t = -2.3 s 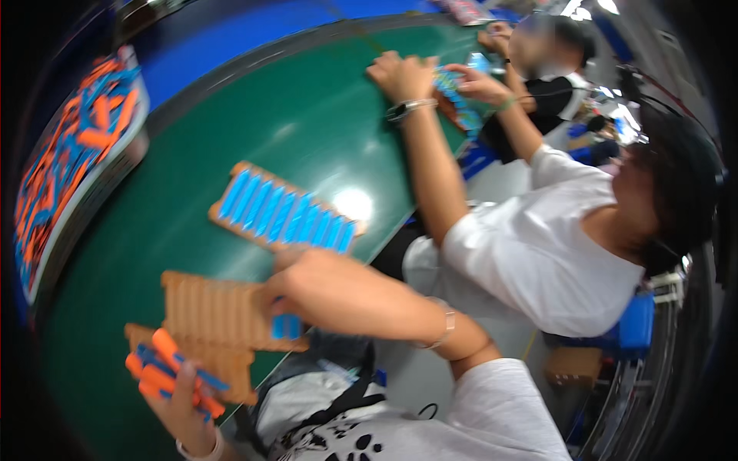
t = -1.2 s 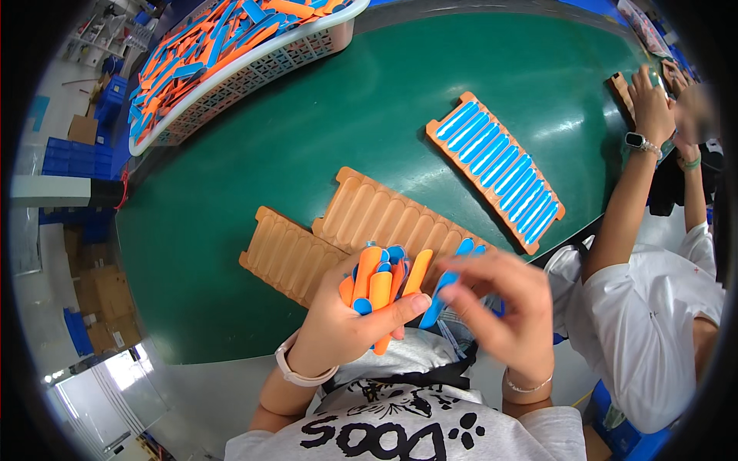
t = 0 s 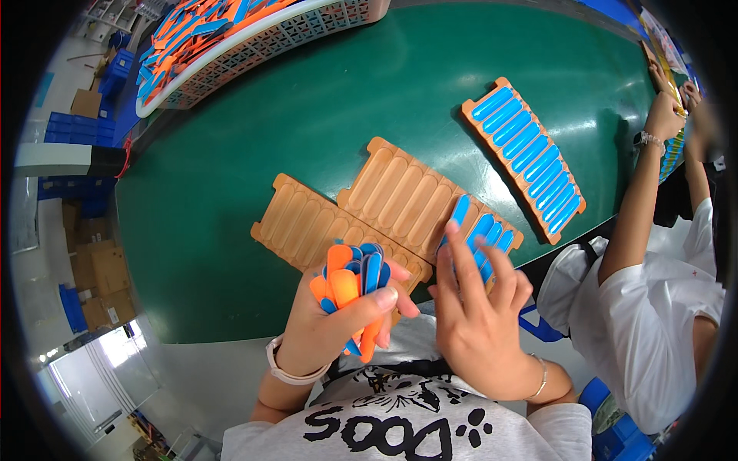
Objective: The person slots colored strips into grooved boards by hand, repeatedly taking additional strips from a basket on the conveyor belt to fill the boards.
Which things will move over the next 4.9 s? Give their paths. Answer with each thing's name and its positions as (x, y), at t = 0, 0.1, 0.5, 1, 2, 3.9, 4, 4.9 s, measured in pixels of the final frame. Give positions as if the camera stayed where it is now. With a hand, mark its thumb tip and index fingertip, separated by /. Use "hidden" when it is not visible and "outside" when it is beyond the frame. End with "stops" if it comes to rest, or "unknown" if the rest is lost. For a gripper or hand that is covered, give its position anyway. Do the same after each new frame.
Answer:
bunch of orange and blue strips: (352, 288) (353, 291) (359, 291) (358, 294) (374, 300) (335, 291) (334, 289) (327, 290)
blue and orange strip: (455, 220) (459, 220) (453, 237) stops
blue and orange strip: hidden hidden hidden hidden hidden (457, 195) (456, 195) (427, 227)
left hand: (386, 293)/(398, 270) (386, 303)/(397, 277) (393, 299)/(405, 279) (393, 303)/(404, 281) (412, 322)/(411, 303) (372, 295)/(371, 273) (372, 293)/(371, 271) (363, 289)/(362, 270)
right hand: (448, 292)/(455, 259) (452, 289)/(461, 250) (465, 286)/(483, 247) (446, 303)/(464, 251) (427, 291)/(422, 277) (444, 200)/(449, 162) (439, 206)/(444, 166) (464, 228)/(472, 178)

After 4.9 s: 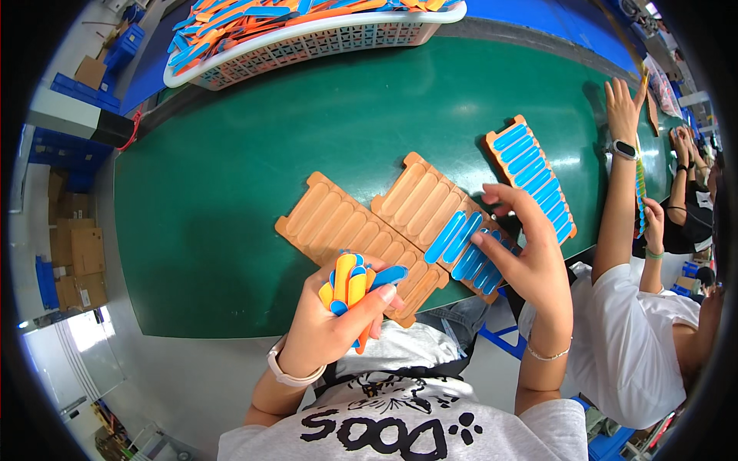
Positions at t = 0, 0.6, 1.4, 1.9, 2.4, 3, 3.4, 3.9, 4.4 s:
bunch of orange and blue strips: (348, 288) (360, 288) (414, 289) (364, 281) (346, 282) (335, 297) (324, 295) (340, 287) (346, 279)
blue and orange strip: (387, 277) (397, 278) (454, 286) (458, 197) (440, 217) (439, 221) (441, 220) hidden hidden
blue and orange strip: hidden hidden hidden (407, 276) (400, 276) (394, 295) (382, 293) (392, 283) (392, 279)
left hand: (386, 289)/(384, 271) (398, 290)/(392, 271) (450, 294)/(448, 278) (405, 274)/(396, 275) (387, 274)/(382, 276) (377, 294)/(373, 290) (364, 293)/(362, 290) (374, 284)/(373, 287) (376, 283)/(373, 285)
right hand: (477, 240)/(488, 197) (460, 221)/(474, 197) (481, 279)/(487, 258) (484, 190)/(484, 180) (464, 211)/(471, 192) (458, 211)/(471, 188) (455, 210)/(468, 190) (444, 249)/(440, 234) (443, 236)/(448, 226)

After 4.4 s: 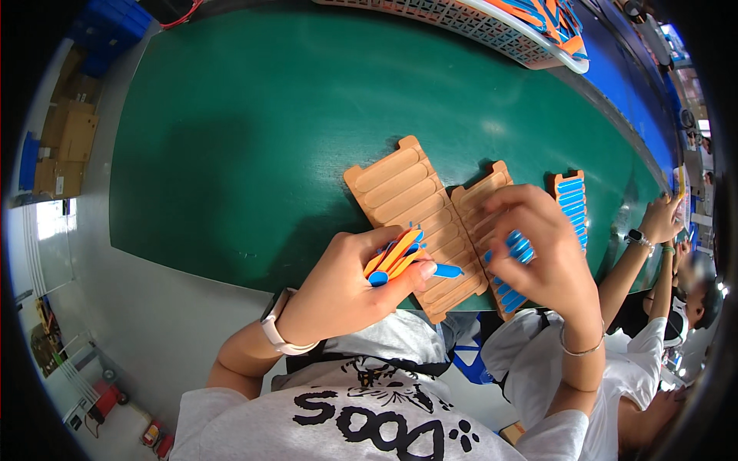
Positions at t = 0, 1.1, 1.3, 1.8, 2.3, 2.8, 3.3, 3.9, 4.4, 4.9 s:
bunch of orange and blue strips: (394, 256) (378, 245) (392, 245) (379, 242) (384, 255) (378, 239) (378, 246) (421, 267) (389, 239) (388, 225)
blue and orange strip: (444, 271) (432, 260) (445, 262) (506, 203) (500, 203) (500, 203) (500, 203) (500, 203) (500, 203) hidden
blue and orange strip: hidden hidden hidden (428, 249) (441, 273) (503, 208) (486, 191) (486, 191) (486, 191) hidden
blue and orange strip: hidden hidden hidden hidden hidden hidden hidden hidden (454, 286) (468, 217)
left hand: (429, 270)/(419, 270) (419, 258)/(416, 254) (435, 262)/(428, 258) (423, 253)/(417, 252) (434, 276)/(415, 270) (425, 259)/(417, 259) (420, 261)/(419, 262) (452, 291)/(455, 268) (427, 255)/(426, 241) (429, 234)/(419, 235)
right hand: (500, 247)/(511, 240) (505, 209)/(523, 195) (496, 247)/(515, 221) (521, 204)/(526, 189) (510, 230)/(523, 189) (534, 226)/(542, 217) (475, 231)/(499, 210) (475, 281)/(489, 259) (436, 306)/(451, 260) (491, 201)/(485, 195)

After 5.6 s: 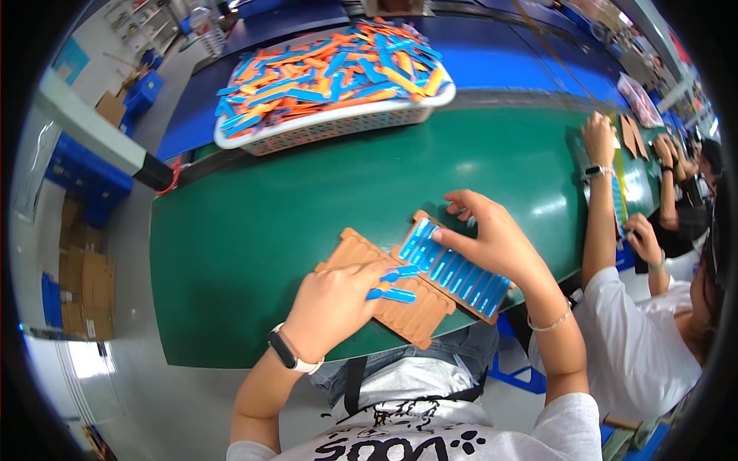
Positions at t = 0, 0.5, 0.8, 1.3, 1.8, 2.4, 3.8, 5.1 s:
bunch of orange and blue strips: (386, 280) (366, 272) (385, 329) (338, 279) (347, 279) (339, 294) (388, 338) (386, 313)
grooved wooden board: (454, 266) (472, 221) (486, 198) stops
blue and orange strip: (401, 272) (385, 259) (437, 332) (447, 325) (438, 313) hidden (456, 287) (456, 287)
blue and orange strip: hidden hidden hidden hidden hidden hidden (426, 328) (417, 316)
blue and orange strip: hidden hidden hidden hidden hidden hidden (412, 299) (415, 270)
left hand: (380, 291)/(382, 268) (371, 281)/(357, 272) (419, 342)/(407, 339) (358, 313)/(356, 233) (354, 315)/(351, 233) (379, 313)/(364, 286) (407, 344)/(414, 328) (410, 313)/(413, 311)
right hand: (440, 243)/(453, 206) (498, 275)/(522, 225) (460, 317)/(459, 288) (450, 331)/(450, 319) (440, 327)/(451, 304) (433, 295)/(413, 272) (442, 325)/(442, 319) (415, 331)/(410, 311)

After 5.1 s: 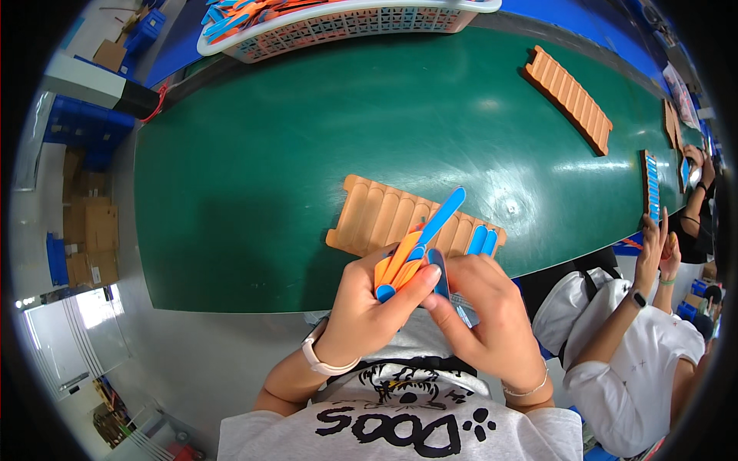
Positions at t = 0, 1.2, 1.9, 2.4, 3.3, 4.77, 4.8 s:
bunch of orange and blue strips: (400, 267) (397, 285) (371, 270) (353, 271) (334, 262) (333, 274) (333, 274)
blue and orange strip: (438, 274) (463, 257) hidden hidden hidden hidden hidden
blue and orange strip: (443, 214) (445, 243) (462, 189) (462, 189) (462, 189) hidden hidden
blue and orange strip: hidden hidden (436, 261) (443, 275) (455, 248) hidden hidden
left hand: (432, 272)/(435, 269) (429, 296)/(434, 295) (406, 278)/(411, 271) (405, 277)/(393, 272) (388, 264)/(380, 267) (381, 280)/(376, 278) (382, 280)/(376, 278)
right hand: (435, 296)/(432, 269) (485, 247)/(493, 221) (448, 250)/(447, 240) (452, 277)/(453, 247) (449, 270)/(473, 214) (451, 230)/(441, 218) (450, 237)/(440, 221)

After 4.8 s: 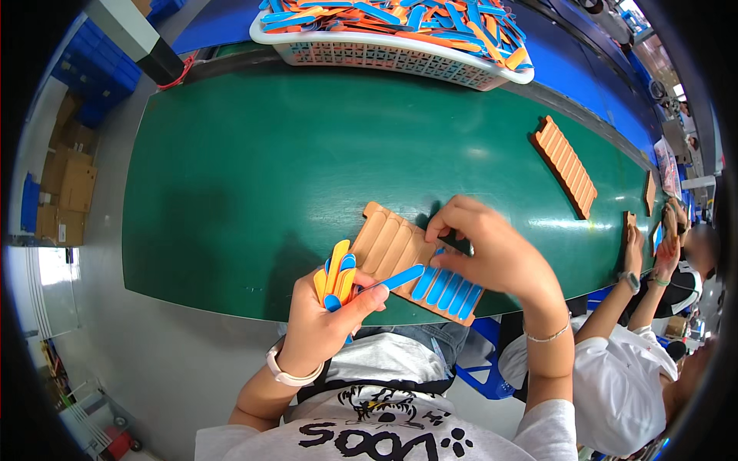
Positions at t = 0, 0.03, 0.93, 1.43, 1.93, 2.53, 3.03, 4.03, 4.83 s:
bunch of orange and blue strips: (336, 278) (335, 277) (345, 279) (355, 298) (352, 274) (339, 268) (334, 270) (329, 260) (349, 263)
blue and orange strip: (400, 278) (400, 277) (419, 261) (421, 263) (424, 265) hidden hidden hidden hidden
blue and orange strip: hidden hidden hidden (392, 279) (424, 231) (403, 256) hidden hidden hidden
blue and orange strip: hidden hidden hidden hidden hidden (382, 278) (388, 257) (387, 255) hidden
blue and orange strip: hidden hidden hidden hidden hidden hidden hidden (366, 241) (370, 226)
left hand: (381, 290)/(373, 288) (382, 290)/(373, 288) (374, 286)/(382, 277) (383, 310)/(384, 312) (369, 289)/(378, 264) (378, 286)/(370, 262) (367, 284)/(363, 266) (358, 279)/(351, 282) (368, 286)/(380, 268)
right hand: (443, 256)/(437, 244) (441, 261)/(436, 246) (431, 248)/(437, 225) (420, 274)/(412, 263) (441, 225)/(441, 215) (411, 257)/(413, 232) (410, 232)/(407, 220) (373, 226)/(376, 205) (392, 227)/(390, 207)

